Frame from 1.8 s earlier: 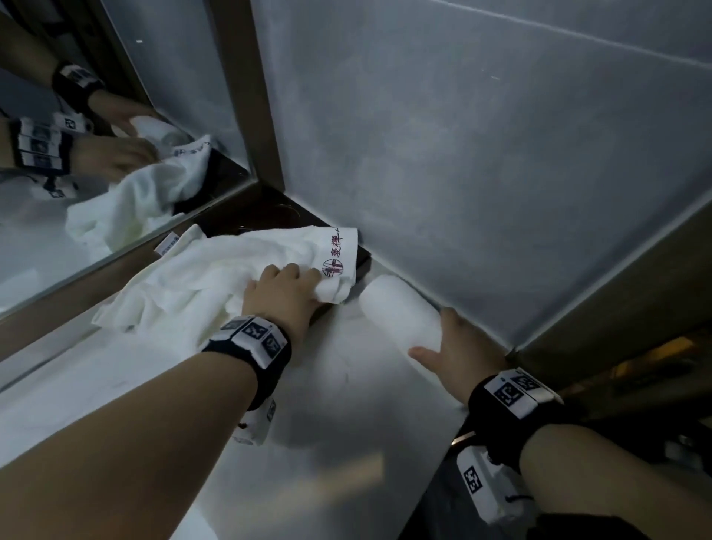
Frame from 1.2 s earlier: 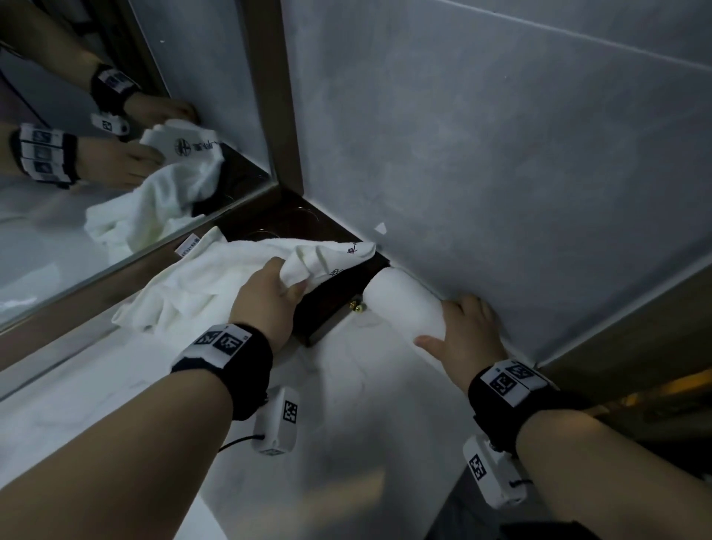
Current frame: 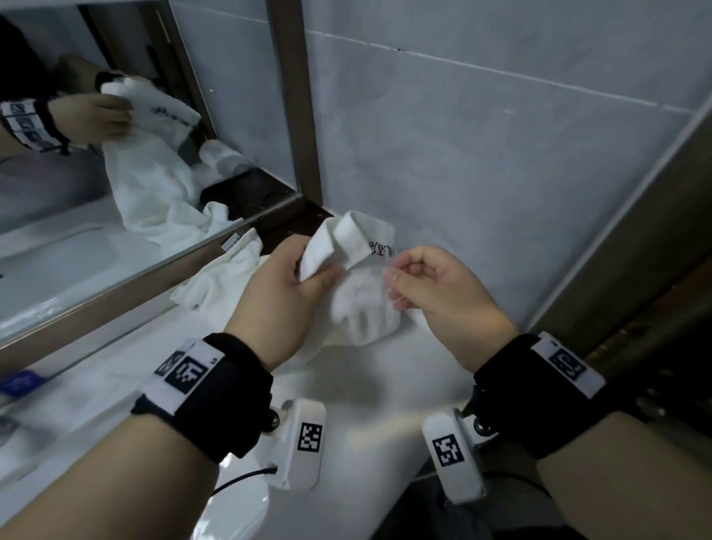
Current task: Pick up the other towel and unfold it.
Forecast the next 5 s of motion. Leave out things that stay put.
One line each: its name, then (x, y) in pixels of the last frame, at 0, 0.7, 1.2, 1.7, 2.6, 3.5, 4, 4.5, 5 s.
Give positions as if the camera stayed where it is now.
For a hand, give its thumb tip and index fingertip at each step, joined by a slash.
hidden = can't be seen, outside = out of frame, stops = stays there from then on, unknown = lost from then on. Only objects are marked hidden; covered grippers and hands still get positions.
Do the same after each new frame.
white towel with red logo: (328, 295) (500, 391) outside hidden hidden hidden hidden hidden hidden
left hand: (338, 264)/(331, 260) (521, 300)/(501, 325) outside unknown
right hand: (385, 272)/(393, 268) (589, 332)/(589, 330) outside unknown

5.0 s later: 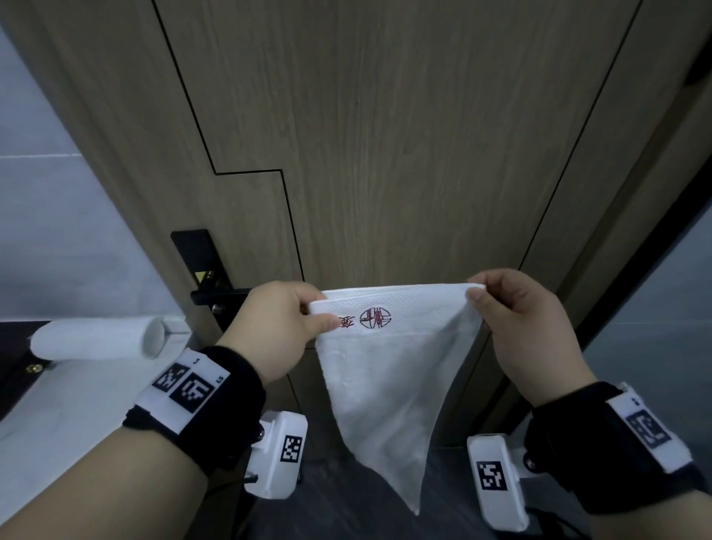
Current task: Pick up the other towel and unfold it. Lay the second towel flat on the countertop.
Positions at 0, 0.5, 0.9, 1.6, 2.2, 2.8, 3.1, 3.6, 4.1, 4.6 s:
white towel with red logo: (392, 381) (358, 367) (328, 374) (301, 390) (240, 445) (141, 489) (83, 499) outside outside outside
left hand: (339, 318)/(331, 323) (295, 310)/(291, 299) (260, 310)/(251, 297) (208, 341)/(204, 344) (119, 386)/(126, 390) outside outside outside outside outside
right hand: (474, 286)/(467, 292) (443, 270)/(441, 276) (406, 270)/(408, 276) (354, 304)/(364, 292) (314, 326)/(326, 328) (218, 357)/(210, 345) (164, 356)/(142, 366) (62, 364)/(50, 375) outside outside/(3, 411)

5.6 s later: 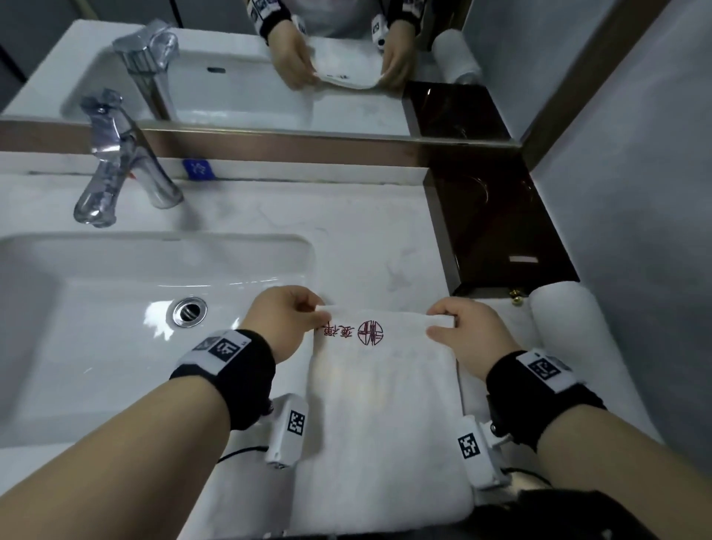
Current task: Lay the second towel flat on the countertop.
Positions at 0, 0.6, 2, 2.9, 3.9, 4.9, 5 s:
white towel with red logo: (384, 418) (388, 407) (388, 408) (390, 424) (394, 433) (401, 428) (401, 429)
left hand: (327, 315)/(322, 316) (327, 317)/(335, 311) (336, 322)/(329, 313) (333, 323)/(326, 321) (359, 334)/(335, 342) (370, 330)/(382, 337) (370, 332)/(381, 340)
right hand: (430, 328)/(427, 321) (446, 324)/(440, 323) (437, 332)/(449, 327) (444, 341)/(439, 335) (454, 346)/(447, 344) (462, 346)/(454, 347) (469, 354)/(459, 354)

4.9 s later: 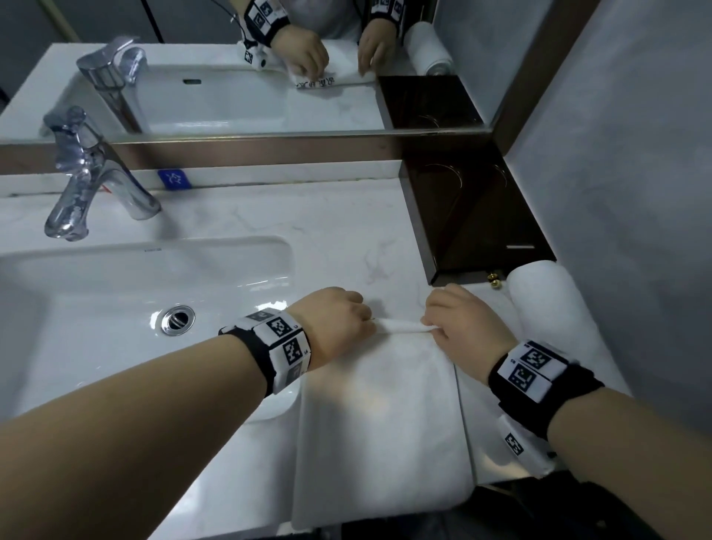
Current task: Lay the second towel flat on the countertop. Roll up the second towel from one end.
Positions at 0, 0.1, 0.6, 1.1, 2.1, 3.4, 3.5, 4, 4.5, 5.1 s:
left hand: (347, 323)/(362, 329) (347, 325)/(361, 332) (336, 335)/(346, 347) (348, 327)/(350, 321) (342, 353)/(344, 339) (331, 347)/(338, 330) (332, 350)/(336, 331) (320, 332)/(328, 322) (319, 315)/(324, 306) (308, 332)/(324, 325)
right hand: (442, 332)/(433, 333) (449, 340)/(437, 340) (455, 368)/(440, 354) (434, 347)/(431, 357) (446, 363)/(438, 341) (451, 342)/(448, 341) (450, 346)/(450, 342) (450, 331)/(437, 326) (459, 324)/(441, 325) (436, 324)/(440, 324)

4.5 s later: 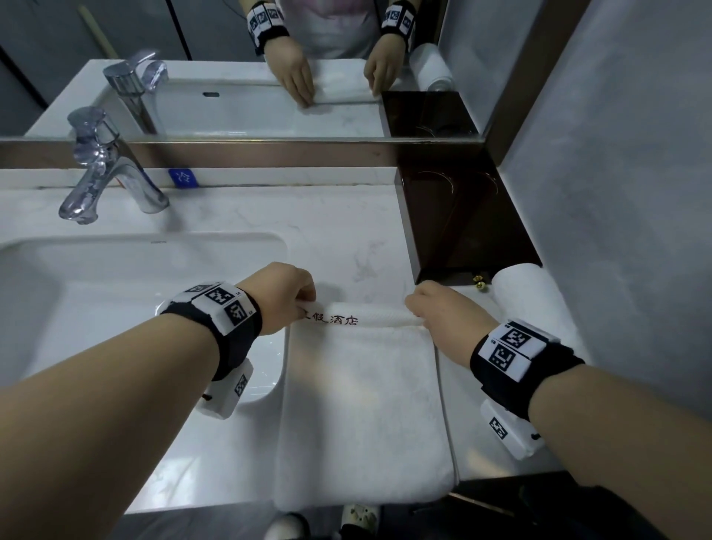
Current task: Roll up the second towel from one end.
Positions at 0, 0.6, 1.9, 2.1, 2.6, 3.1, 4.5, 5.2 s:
white towel with red logo: (364, 401) (364, 404) (364, 411) (366, 408) (370, 403) (370, 404) (374, 404) (378, 397)
left hand: (305, 306)/(311, 299) (293, 321)/(309, 316) (304, 338)/(304, 333) (301, 334)/(305, 329) (311, 329)/(306, 316) (307, 334)/(303, 324) (373, 351)/(366, 327) (367, 326)/(363, 311)
right hand: (441, 323)/(422, 322) (417, 320)/(422, 321) (412, 338)/(407, 320) (411, 330)/(410, 317) (417, 327)/(429, 330) (414, 330)/(427, 337) (425, 376)/(446, 378) (438, 365)/(433, 363)

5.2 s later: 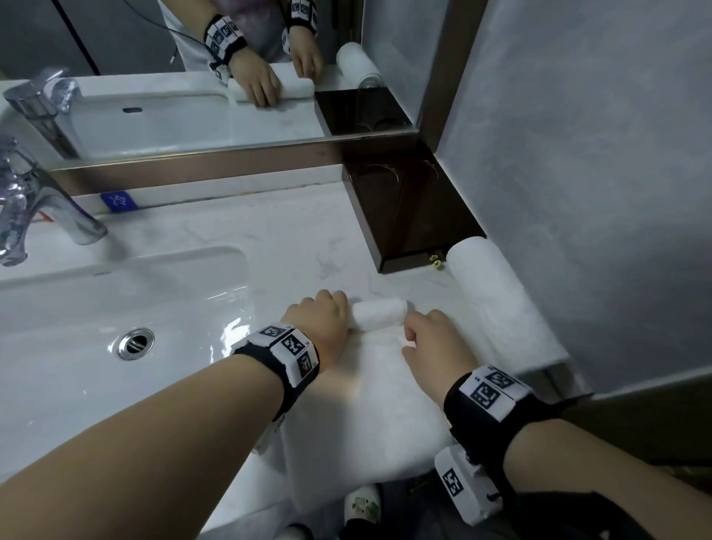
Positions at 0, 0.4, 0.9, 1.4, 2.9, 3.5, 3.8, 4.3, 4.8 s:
white towel with red logo: (362, 384) (348, 377) (348, 375) (348, 378) (342, 361) (351, 360) (352, 367) stops
left hand: (340, 319)/(334, 306) (332, 309)/(330, 297) (347, 306)/(349, 300) (351, 325)/(346, 307) (353, 309)/(365, 285) (343, 300)/(363, 268) (345, 305)/(365, 266) (347, 304)/(364, 264) (370, 331)/(368, 262)
right hand: (411, 343)/(407, 341) (357, 382)/(350, 334) (357, 384)/(352, 334) (357, 387)/(352, 333) (358, 387)/(358, 334) (377, 373)/(389, 322) (393, 370)/(409, 355) (416, 343)/(428, 360) (407, 347)/(426, 358)

